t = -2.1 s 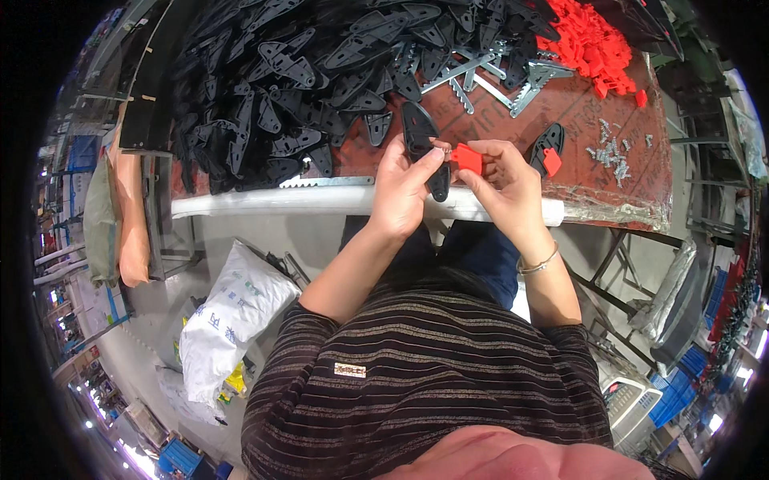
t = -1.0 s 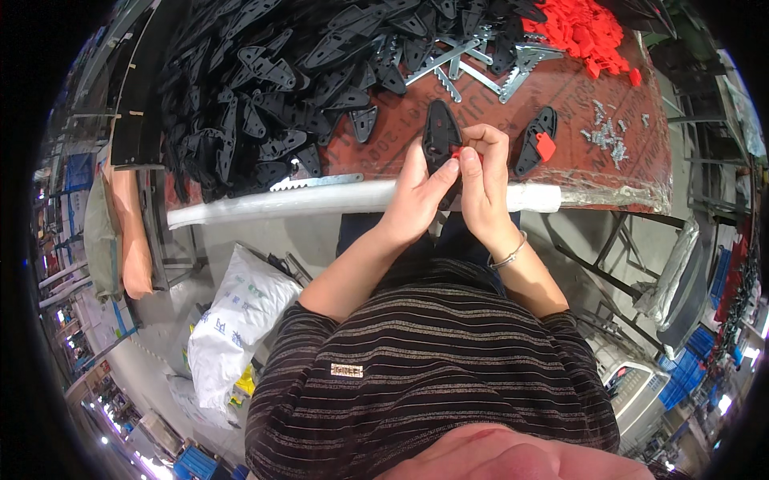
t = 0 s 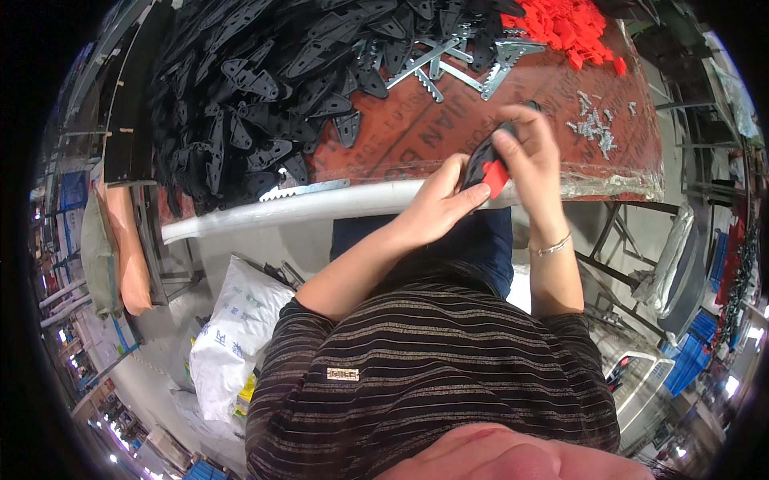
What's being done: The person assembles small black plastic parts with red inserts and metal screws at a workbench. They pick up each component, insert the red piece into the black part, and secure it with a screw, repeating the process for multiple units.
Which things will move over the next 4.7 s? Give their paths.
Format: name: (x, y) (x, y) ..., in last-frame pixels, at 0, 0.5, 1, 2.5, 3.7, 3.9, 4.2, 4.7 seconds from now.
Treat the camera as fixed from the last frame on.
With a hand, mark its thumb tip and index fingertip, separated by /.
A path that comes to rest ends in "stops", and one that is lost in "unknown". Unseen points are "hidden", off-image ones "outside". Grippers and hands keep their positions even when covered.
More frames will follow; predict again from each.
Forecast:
black plastic plate: (483, 166) (518, 138) (527, 130) stops
red plastic insert: (494, 178) (535, 137) stops
black plastic plate: (347, 126) (347, 126) (347, 126) (406, 136) (422, 134) (399, 130) (410, 133) (416, 147)
red plastic insert: hidden hidden hidden hidden hidden hidden (579, 54) (461, 156)
small metal spring: hidden hidden hidden (419, 130) (433, 134) (414, 136) (425, 137) (439, 150)
left hand: (486, 186)/(482, 167) (441, 81)/(438, 66) (463, 135)/(463, 135) (391, 133)/(386, 119) (403, 141)/(408, 127) (388, 128)/(397, 117) (410, 133)/(410, 122) (430, 146)/(417, 128)
right hand: (500, 130)/(506, 110) (541, 104)/(553, 93) (474, 151)/(473, 132) (430, 140)/(428, 137) (452, 134)/(452, 126) (554, 54)/(564, 56) (567, 54)/(580, 57) (463, 161)/(477, 152)

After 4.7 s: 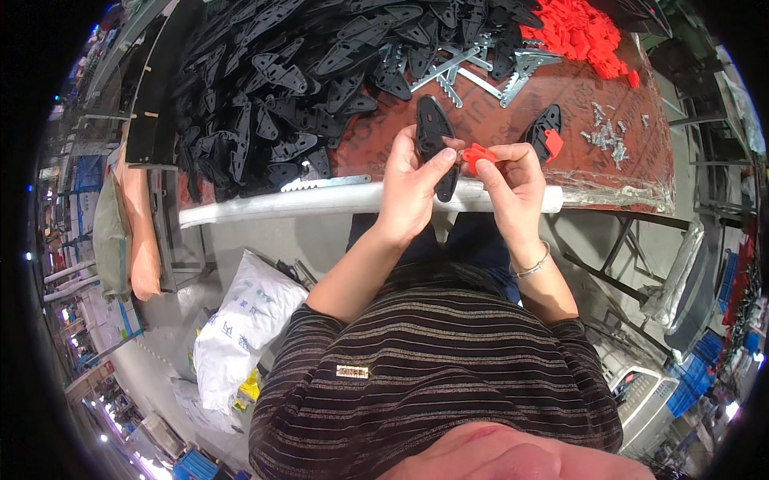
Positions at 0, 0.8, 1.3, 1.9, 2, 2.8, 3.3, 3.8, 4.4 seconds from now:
black plastic plate: (436, 146) (442, 150) (473, 166) (538, 158) (549, 144) (541, 131) stops
red plastic insert: (478, 157) (467, 159) (485, 198) (546, 170) (562, 152) (554, 138) stops
black plastic plate: (392, 82) (392, 82) (392, 82) (392, 82) (392, 82) (413, 62) (439, 103) (454, 134) (471, 160)
small metal spring: hidden hidden hidden hidden hidden hidden (486, 156) (468, 151) hidden
left hand: (449, 147)/(437, 130) (459, 162)/(453, 140) (486, 195)/(482, 156) (522, 191)/(523, 150) (513, 176)/(511, 133) (420, 69)/(405, 46) (420, 111)/(433, 103) (444, 154)/(448, 141) (456, 162)/(463, 134)
right hand: (480, 163)/(493, 156) (470, 164)/(482, 151) (491, 132)/(468, 135) (544, 130)/(549, 113) (560, 114)/(565, 103) (605, 99)/(608, 95) (488, 161)/(494, 152) (466, 155)/(471, 149) (476, 170)/(481, 151)

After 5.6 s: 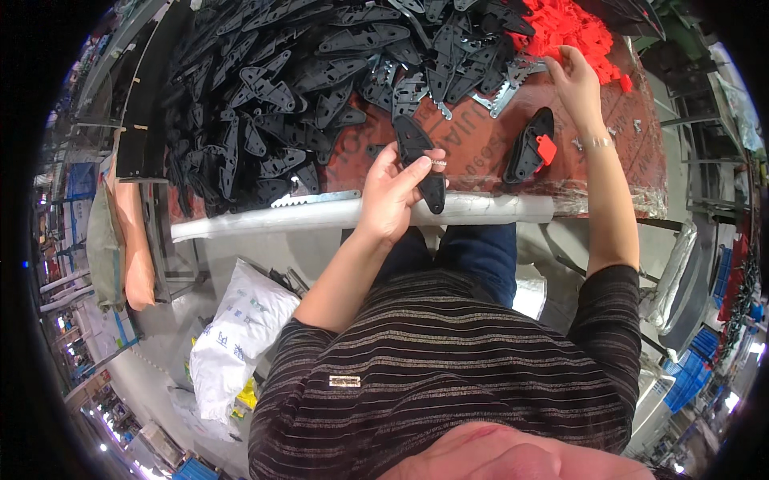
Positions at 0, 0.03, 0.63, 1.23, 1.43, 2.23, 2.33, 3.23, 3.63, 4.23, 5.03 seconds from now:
black plastic plate: (419, 163) (412, 164) (427, 181) (435, 188) (457, 187) (482, 191) (487, 188) (527, 136) (525, 141) (616, 107) (606, 83)
red plastic insert: (541, 68) (541, 68) (466, 199) (464, 200) (475, 216) (479, 208) (489, 206) (539, 142) (539, 143) (629, 103) (611, 75)
black plate with red insert: hidden hidden hidden hidden hidden hidden hidden (528, 143) (524, 146) (614, 113) (611, 97)
small metal spring: (437, 162) (431, 162) (448, 184) hidden hidden hidden hidden hidden hidden hidden hidden
left hand: (425, 156)/(425, 145) (420, 157)/(421, 145) (435, 175)/(432, 161) (452, 188)/(447, 159) (472, 200)/(465, 162) (482, 222)/(472, 162) (487, 217)/(483, 164) (521, 136)/(514, 111) (514, 133)/(521, 112) (503, 133)/(503, 104) (407, 200)/(420, 170)
right hand: (548, 67)/(552, 59) (541, 79)/(539, 69) (465, 198)/(463, 171) (474, 175)/(483, 125) (478, 161)/(453, 126) (498, 154)/(482, 162) (497, 156)/(487, 156) (530, 142)/(539, 127) (521, 140)/(531, 123) (615, 94)/(622, 92) (630, 99)/(633, 98)

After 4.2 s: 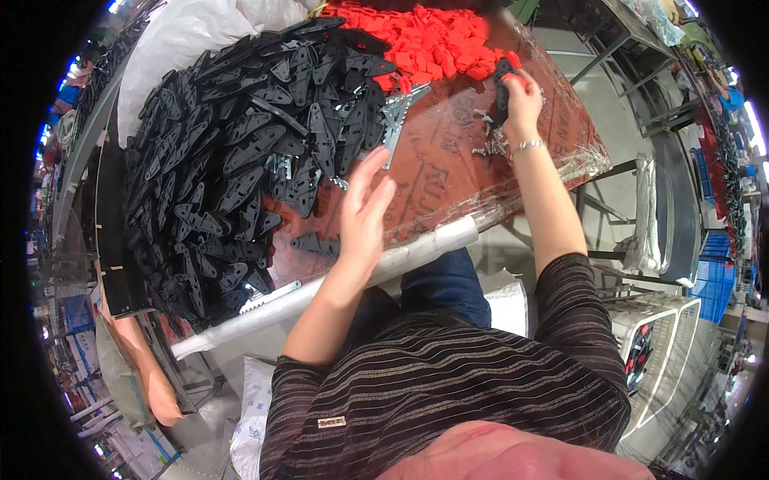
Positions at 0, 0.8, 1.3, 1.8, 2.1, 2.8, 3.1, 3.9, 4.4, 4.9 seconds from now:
black plastic plate: (503, 92) (485, 74) stops
red plastic insert: (513, 82) (485, 65) stops
black plastic plate: (320, 246) (320, 246) (316, 234) (302, 240) (302, 240) (302, 240) (306, 236) (328, 246) (337, 237) (330, 231)
black plate with red insert: (501, 101) (493, 86) stops
small metal spring: hidden hidden (504, 95) (382, 214) (379, 207) (390, 196) (392, 192) (349, 231) (353, 231) (345, 222)
small metal spring: hidden hidden hidden (377, 217) (373, 211) (367, 210) (361, 216) stops
left hand: (390, 184)/(384, 155) (340, 273)/(339, 245) (325, 249)/(313, 222) (377, 217)/(378, 207) (375, 207)/(376, 207) (376, 211)/(367, 203) (322, 237)/(303, 219) (333, 242)/(335, 227) (341, 238)/(343, 221) (332, 228)/(331, 218)
right hand: (504, 78)/(512, 71) (524, 73)/(529, 69) (502, 100)/(503, 95) (387, 218)/(384, 203) (386, 210)/(390, 210) (396, 195)/(397, 192) (397, 195)/(398, 191) (355, 235)/(358, 229) (358, 239)/(362, 232) (399, 87)/(408, 73)

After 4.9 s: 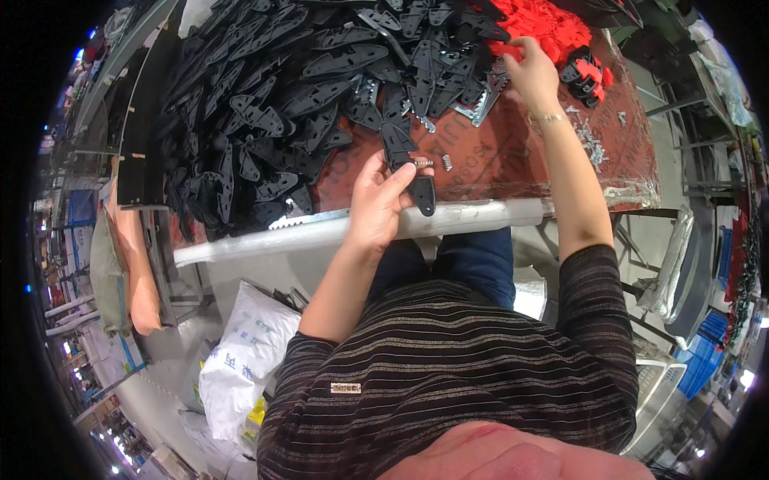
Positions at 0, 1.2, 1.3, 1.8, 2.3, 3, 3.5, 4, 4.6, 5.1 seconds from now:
black plastic plate: (408, 166) (418, 179) (417, 179) (406, 175) (410, 186) (403, 194) (401, 192) (404, 195) (409, 187) (423, 184)
red plastic insert: (509, 50) (458, 172) (457, 174) (447, 184) (449, 192) (442, 195) (449, 193) (447, 201) (453, 192) (454, 185)
small metal spring: (423, 163) (439, 175) hidden hidden hidden hidden hidden hidden hidden hidden
left hand: (408, 164)/(408, 154) (429, 175)/(423, 162) (429, 176)/(422, 163) (424, 180)/(417, 164) (425, 182)/(417, 167) (417, 188)/(410, 177) (420, 189)/(412, 173) (422, 191)/(411, 178) (424, 189)/(415, 170) (436, 190)/(432, 163)
right hand: (502, 57)/(513, 48) (461, 180)/(483, 171) (458, 180)/(479, 174) (448, 192)/(458, 175) (445, 200)/(454, 171) (436, 204)/(445, 180) (445, 201)/(460, 173) (444, 205)/(453, 186) (449, 202)/(474, 167) (449, 195)/(471, 167)

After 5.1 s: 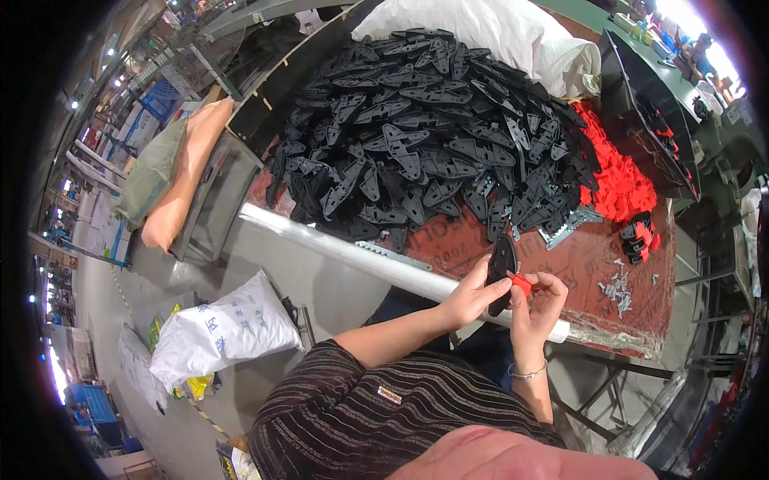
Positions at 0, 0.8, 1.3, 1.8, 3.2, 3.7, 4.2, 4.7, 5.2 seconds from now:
black plastic plate: (501, 274) (510, 310) (513, 310) (515, 299) (562, 274) stops
red plastic insert: (520, 284) (509, 334) (506, 316) (522, 305) (570, 276) stops
small metal spring: (520, 265) (520, 265) (520, 265) hidden (500, 266) (500, 264) (504, 263) (497, 260) hidden
left hand: (508, 282)/(512, 262) (509, 316)/(518, 282) (511, 323)/(521, 287) (520, 310)/(522, 292) (495, 268)/(495, 266) (493, 261)/(492, 261) (491, 263)/(490, 258) (487, 256)/(485, 260) (499, 240)/(497, 224)
right hand: (513, 290)/(539, 276) (521, 301)/(527, 271) (527, 293)/(524, 285) (545, 292)/(539, 276) (504, 267)/(505, 267) (501, 271)/(502, 268) (509, 266)/(510, 266) (500, 266)/(499, 267) (515, 279)/(514, 259)

